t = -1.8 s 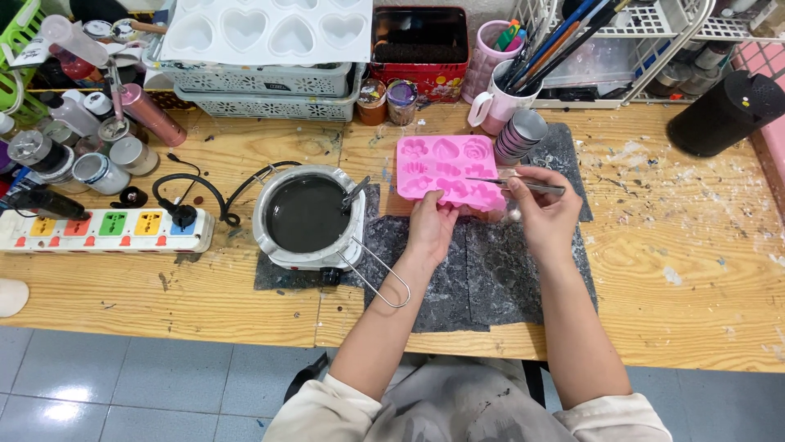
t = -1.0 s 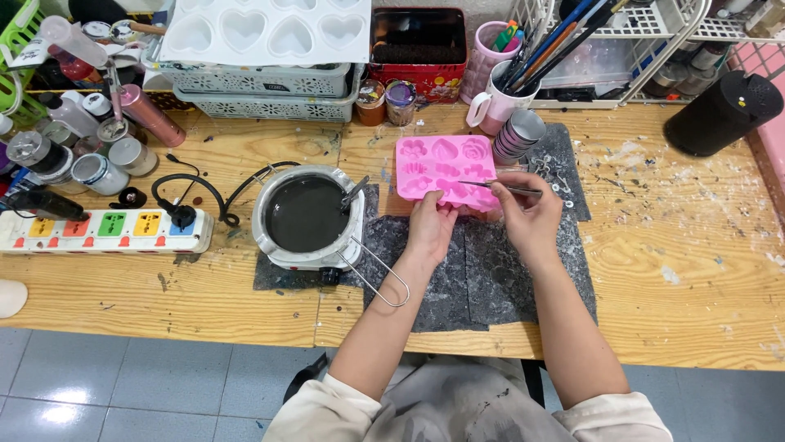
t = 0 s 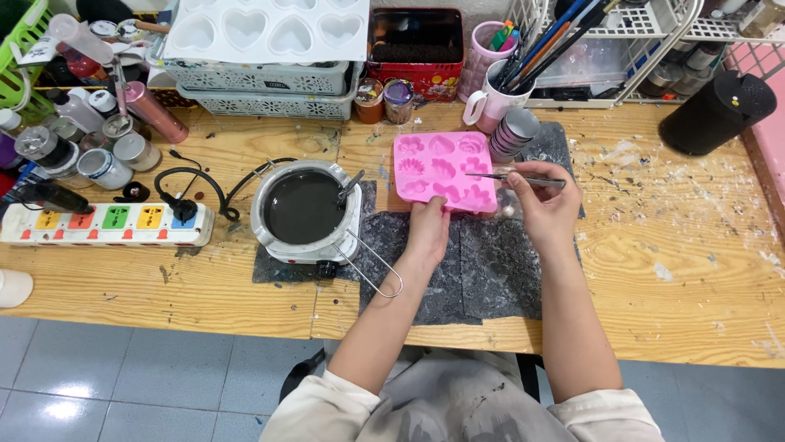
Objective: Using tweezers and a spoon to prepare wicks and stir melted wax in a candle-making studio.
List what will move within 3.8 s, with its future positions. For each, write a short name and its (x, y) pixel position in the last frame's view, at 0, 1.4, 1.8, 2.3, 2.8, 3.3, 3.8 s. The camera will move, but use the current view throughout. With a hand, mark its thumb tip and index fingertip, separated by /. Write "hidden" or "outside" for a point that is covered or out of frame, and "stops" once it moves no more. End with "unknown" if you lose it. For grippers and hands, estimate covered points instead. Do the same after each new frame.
metal tweezers: (516, 179) (484, 228) (491, 221) (503, 216) (503, 219) (498, 210) (493, 207)
left hand: (444, 198)/(441, 188) (332, 225)/(327, 213) (313, 228)/(302, 212) (442, 277)/(439, 260) (484, 244)/(483, 225) (479, 225)/(478, 213) (470, 212)/(470, 206)
right hand: (512, 177)/(520, 166) (487, 227)/(488, 211) (493, 219)/(494, 205) (496, 224)/(506, 206) (494, 231)/(507, 219) (498, 217)/(503, 208) (512, 208)/(499, 204)

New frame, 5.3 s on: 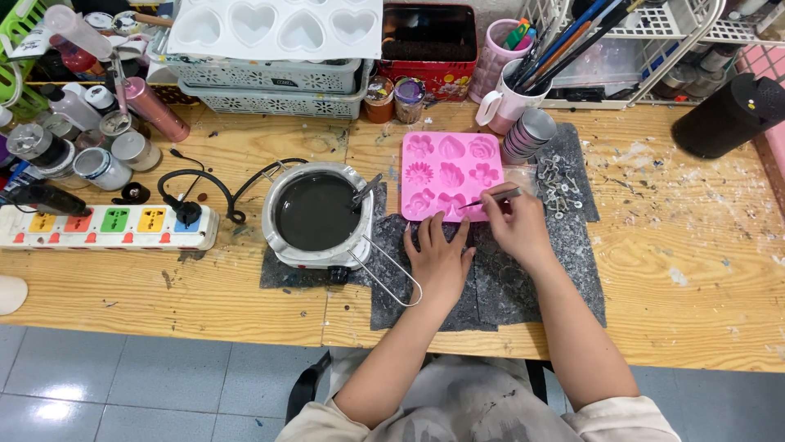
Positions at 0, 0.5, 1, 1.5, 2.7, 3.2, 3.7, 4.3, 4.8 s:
metal tweezers: (491, 199) (516, 191) (392, 200) (380, 200) (530, 187) (482, 191) (491, 193) (519, 187) (509, 177)
left hand: (472, 251)/(465, 220) (475, 249)/(460, 221) (469, 305)/(475, 284) (342, 326)/(349, 308) (505, 349)/(517, 329) (473, 236)/(466, 211) (462, 199)/(449, 178) (439, 193)/(416, 165) (440, 179)/(404, 149)
right hand: (482, 200)/(485, 196) (514, 190)/(513, 189) (391, 206)/(390, 196) (380, 210)/(374, 195) (535, 185)/(532, 177) (476, 233)/(479, 211) (479, 224)/(485, 209) (493, 205)/(507, 193) (487, 196)/(501, 182)

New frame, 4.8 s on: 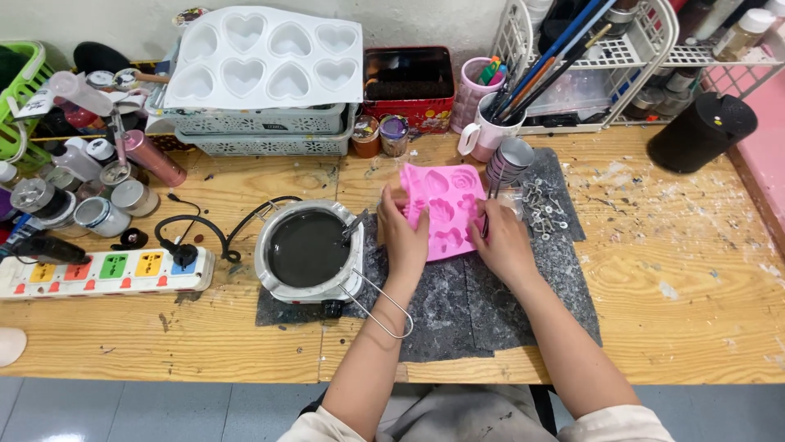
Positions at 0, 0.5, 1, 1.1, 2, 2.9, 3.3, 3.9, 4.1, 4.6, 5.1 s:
pink silicone flower mold: (443, 211) (441, 217) (463, 220) (466, 221) (480, 253) (474, 235) (478, 237) (475, 234) (480, 238) (487, 244) (487, 242)
metal tweezers: (489, 206) (496, 210) (526, 217) (527, 216) (564, 251) (541, 248) (543, 248) (543, 245) (531, 248) (533, 244) (541, 241)
left hand: (424, 212)/(387, 185) (401, 203)/(408, 199) (412, 203)/(422, 191) (415, 205)/(426, 194) (424, 214)/(443, 206) (428, 218)/(439, 207) (437, 221)/(449, 211) (439, 222)/(450, 208) (446, 225)/(457, 213) (452, 228)/(462, 217) (451, 225)/(462, 216)
right hand: (470, 226)/(482, 211) (475, 223)/(487, 212) (504, 205)/(514, 204) (513, 203)/(532, 193) (577, 268)/(572, 251) (535, 247)/(549, 241) (533, 244)/(555, 242) (536, 245)/(561, 241) (522, 250)/(548, 242) (525, 244)/(545, 238) (534, 239)/(554, 236)

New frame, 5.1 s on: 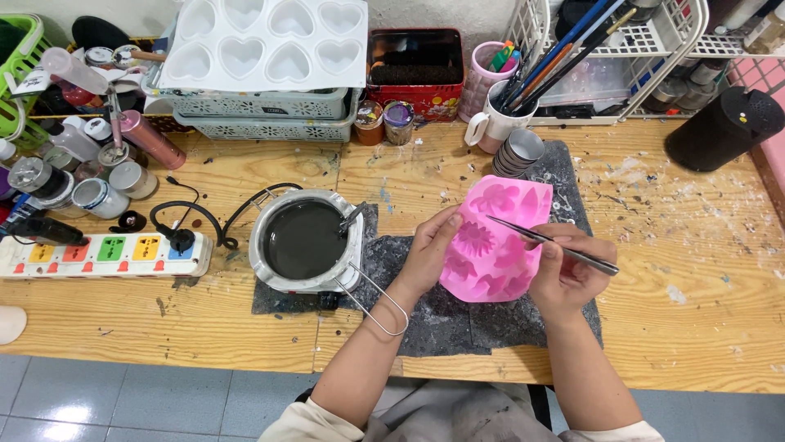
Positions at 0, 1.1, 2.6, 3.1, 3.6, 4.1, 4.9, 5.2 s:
pink silicone flower mold: (494, 238) (478, 243) (463, 293) (463, 293) (467, 258) (468, 262) (470, 276) (468, 274)
metal tweezers: (552, 243) (564, 230) (386, 243) (606, 236) (553, 304) (551, 306) (559, 305) (541, 255)
left hand: (457, 219)/(470, 209) (441, 226)/(435, 209) (298, 284)/(304, 268) (385, 340)/(381, 328) (457, 317)/(456, 294) (442, 311)/(434, 288) (431, 314)/(422, 288) (485, 273)/(480, 251)
right hand: (545, 240)/(567, 239) (572, 232)/(581, 229) (374, 249)/(382, 232) (604, 229)/(592, 216) (519, 294)/(547, 287) (519, 300)/(543, 289) (529, 297)/(553, 287) (518, 252)/(543, 236)

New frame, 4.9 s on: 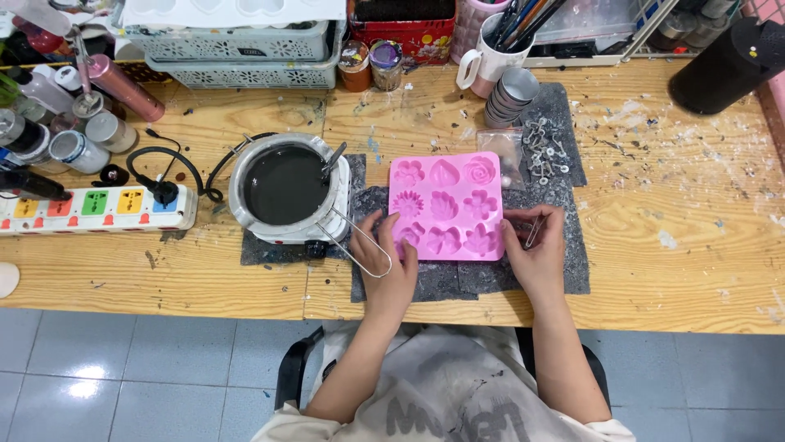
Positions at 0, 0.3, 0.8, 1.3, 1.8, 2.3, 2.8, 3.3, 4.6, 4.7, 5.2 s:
metal tweezers: (534, 231) (516, 178) (518, 177) (521, 189) (497, 185) (493, 178) (502, 178) (517, 168) (538, 171) stops
left hand: (403, 242)/(393, 215) (460, 203)/(456, 180) (448, 157)/(443, 154) (453, 156)/(444, 158) (448, 149)/(440, 152) (449, 148)/(442, 151) (444, 145)/(436, 142) (464, 182)/(467, 141) (279, 185)/(278, 169) (281, 186)/(281, 175) (271, 191)/(267, 176)
right hand: (504, 224)/(529, 212) (493, 177)/(518, 157) (500, 156)/(518, 148) (509, 180)/(503, 175) (484, 180)/(491, 178) (481, 173)/(483, 171) (495, 172)/(493, 171) (519, 161)/(519, 153) (554, 162)/(548, 156) stops

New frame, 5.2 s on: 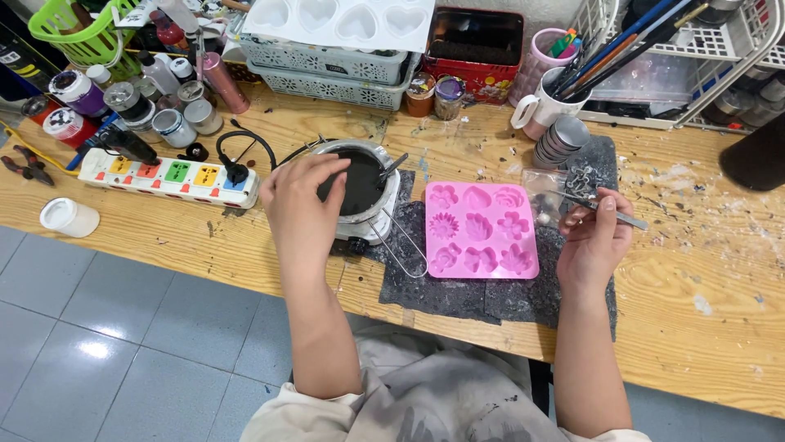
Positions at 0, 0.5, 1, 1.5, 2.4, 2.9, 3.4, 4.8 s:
metal tweezers: (595, 206) (611, 215) (550, 222) (552, 219) (555, 216) (544, 214) (551, 215) (520, 219)
left hand: (344, 178)/(344, 165) (409, 199)/(405, 189) (490, 226)/(482, 202) (473, 192)/(468, 164) (478, 186)/(480, 178) (479, 188)/(477, 183) (480, 187)/(476, 186) (483, 189)/(483, 185)
right hand: (610, 200)/(603, 195) (609, 200)/(597, 188) (526, 219)/(549, 218) (525, 219)/(547, 212) (526, 211)/(553, 204) (514, 204)/(544, 198) (526, 202)/(551, 198) (510, 214)/(513, 209)

